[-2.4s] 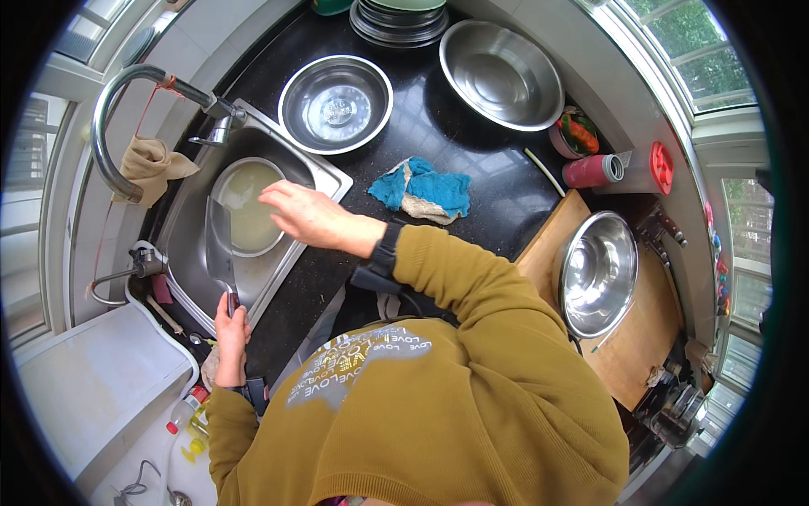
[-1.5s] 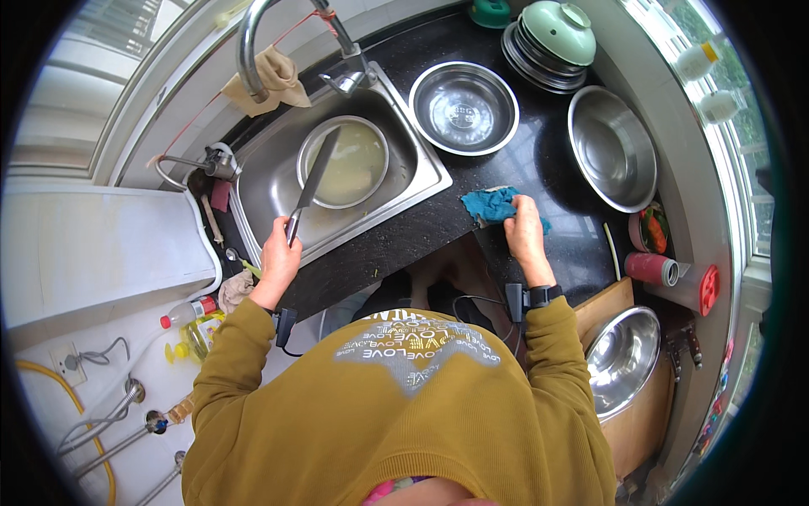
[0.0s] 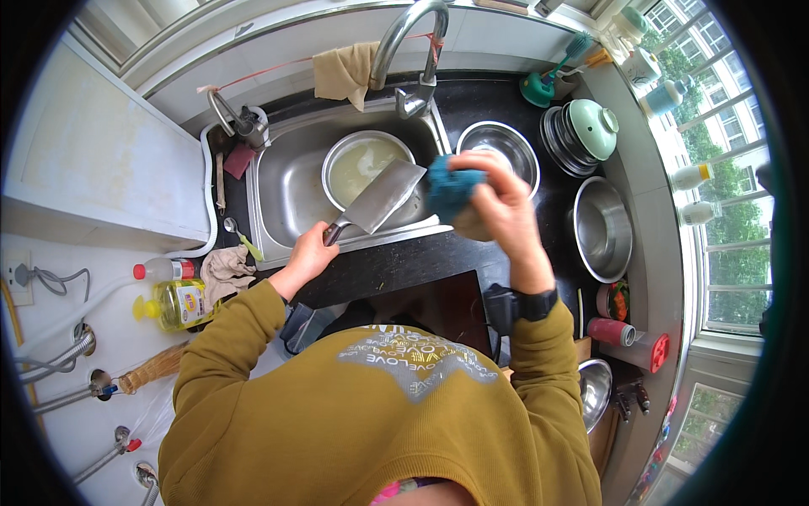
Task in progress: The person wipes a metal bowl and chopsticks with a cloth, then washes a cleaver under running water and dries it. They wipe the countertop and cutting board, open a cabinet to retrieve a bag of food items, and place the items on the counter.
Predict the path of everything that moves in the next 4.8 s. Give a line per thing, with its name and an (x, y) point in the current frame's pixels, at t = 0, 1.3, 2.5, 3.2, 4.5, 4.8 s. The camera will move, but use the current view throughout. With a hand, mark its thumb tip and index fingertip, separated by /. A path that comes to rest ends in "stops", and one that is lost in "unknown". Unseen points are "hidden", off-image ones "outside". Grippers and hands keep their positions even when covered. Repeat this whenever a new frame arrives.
steel cleaver with dark handle: (379, 200) (405, 184) (442, 188) (446, 180) (445, 205) (471, 195)
blue and beige cloth: (456, 194) (426, 146) (463, 109) (475, 130) (503, 168) (546, 179)
left hand: (334, 244)/(328, 233) (346, 237)/(339, 227) (382, 243)/(380, 230) (388, 235)/(385, 226) (381, 244)/(372, 237) (405, 242)/(402, 231)
right hand: (473, 192)/(456, 175) (483, 136)/(429, 124) (524, 118)/(477, 103) (511, 140)/(479, 128) (509, 149)/(515, 140) (566, 165)/(547, 148)

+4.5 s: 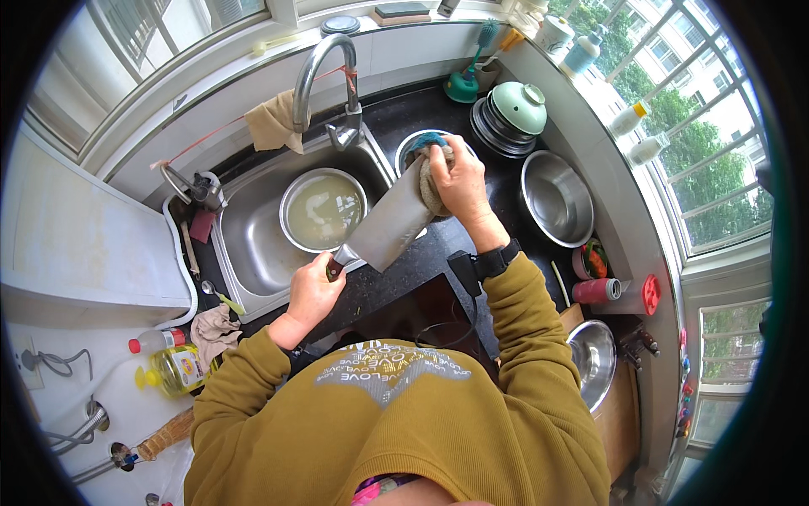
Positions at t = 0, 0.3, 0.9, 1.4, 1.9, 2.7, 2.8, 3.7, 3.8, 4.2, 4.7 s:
steel cleaver with dark handle: (393, 220) (414, 204) (430, 186) (475, 135) (474, 137) (562, 154) (556, 150) (628, 179) (634, 195) (664, 224) (688, 393)
blue and beige cloth: (431, 171) (474, 168) (480, 197) (456, 207) (445, 214) (487, 216) (486, 216) (564, 244) (565, 258) (589, 294) (642, 424)
left hand: (344, 271)/(334, 267) (365, 264)/(360, 254) (399, 263)/(388, 260) (417, 234)/(418, 240) (419, 229)/(414, 214) (451, 186)/(464, 179) (452, 189)/(462, 181) (511, 287)/(529, 242) (513, 301)/(537, 258) (537, 330)/(567, 295) (543, 375)/(561, 370)
right hand: (435, 152)/(439, 142) (493, 149)/(471, 140) (490, 174)/(463, 163) (470, 177)/(465, 162) (458, 206)/(477, 177) (493, 211)/(502, 188) (486, 212)/(495, 188) (545, 232)/(574, 234) (543, 250)/(568, 246) (577, 289)/(599, 280) (638, 420)/(648, 425)

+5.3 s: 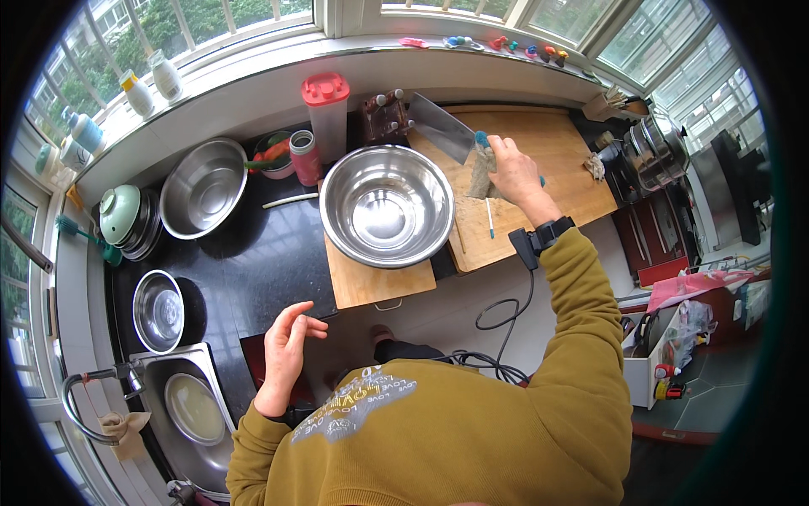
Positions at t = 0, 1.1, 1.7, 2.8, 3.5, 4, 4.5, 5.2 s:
steel cleaver with dark handle: (445, 130) (425, 114) hidden hidden hidden hidden hidden hidden
blue and beige cloth: (480, 170) (467, 111) (438, 74) (341, 219) (508, 276) (566, 275) (552, 274) (570, 300)
left hand: (303, 317)/(312, 304) (316, 322)/(326, 315) (313, 310)/(322, 305) (335, 266)/(362, 236) (465, 247)/(486, 234) (548, 243)/(559, 247) (561, 280)/(565, 272) (568, 260)/(574, 268)
right hand: (495, 169)/(491, 142) (468, 101)/(458, 89) (394, 94)/(394, 87) (350, 222)/(367, 197) (534, 242)/(521, 256) (582, 247)/(562, 255) (524, 278)/(526, 258) (568, 278)/(584, 258)

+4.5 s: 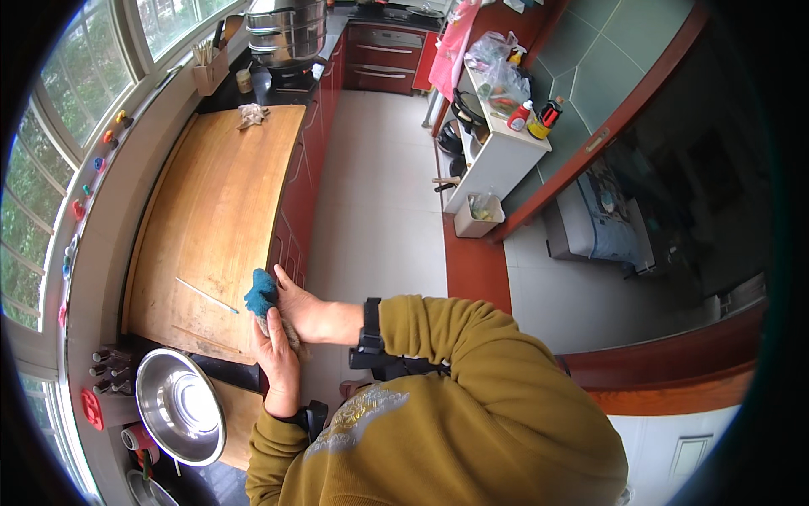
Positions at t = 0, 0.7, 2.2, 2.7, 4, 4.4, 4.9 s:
blue and beige cloth: (268, 304) (307, 293) (242, 183) (236, 158) (245, 158) stops
left hand: (268, 310)/(267, 292) (262, 274)/(282, 258) (229, 172)/(233, 173) (224, 148)/(211, 155) (295, 141)/(287, 134) (292, 142)/(286, 134) (288, 146)/(283, 136)
right hand: (269, 326)/(253, 308) (280, 284)/(266, 253) (427, 186)/(423, 192) (441, 161)/(436, 167) (390, 136)/(389, 139) (369, 115)/(370, 118) (333, 87)/(334, 87)

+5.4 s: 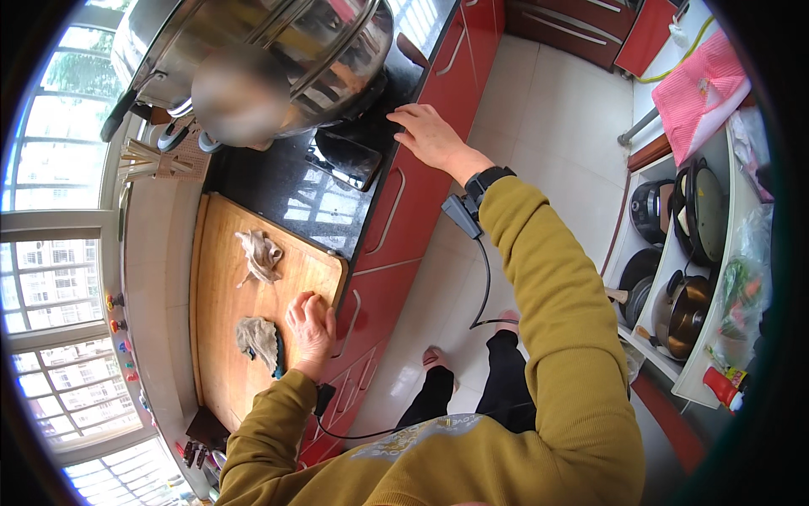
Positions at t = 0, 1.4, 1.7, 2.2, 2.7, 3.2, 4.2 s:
right hand: (399, 136)/(391, 118) (441, 169)/(441, 158) (425, 148)/(435, 142) (376, 116)/(399, 112) (366, 118)/(396, 106) (362, 113)/(394, 101) (375, 117)/(401, 111)

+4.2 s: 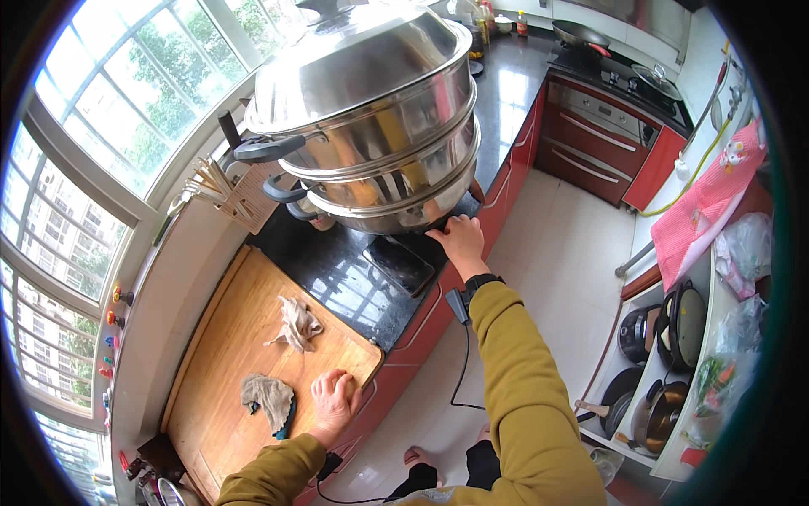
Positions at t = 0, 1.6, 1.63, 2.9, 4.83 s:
left hand: (359, 392)/(349, 378) (351, 394)/(344, 378) (351, 394)/(344, 378) outside outside
right hand: (429, 234)/(450, 234) (444, 213)/(457, 216) (446, 213)/(458, 217) (333, 457)/(336, 458) outside

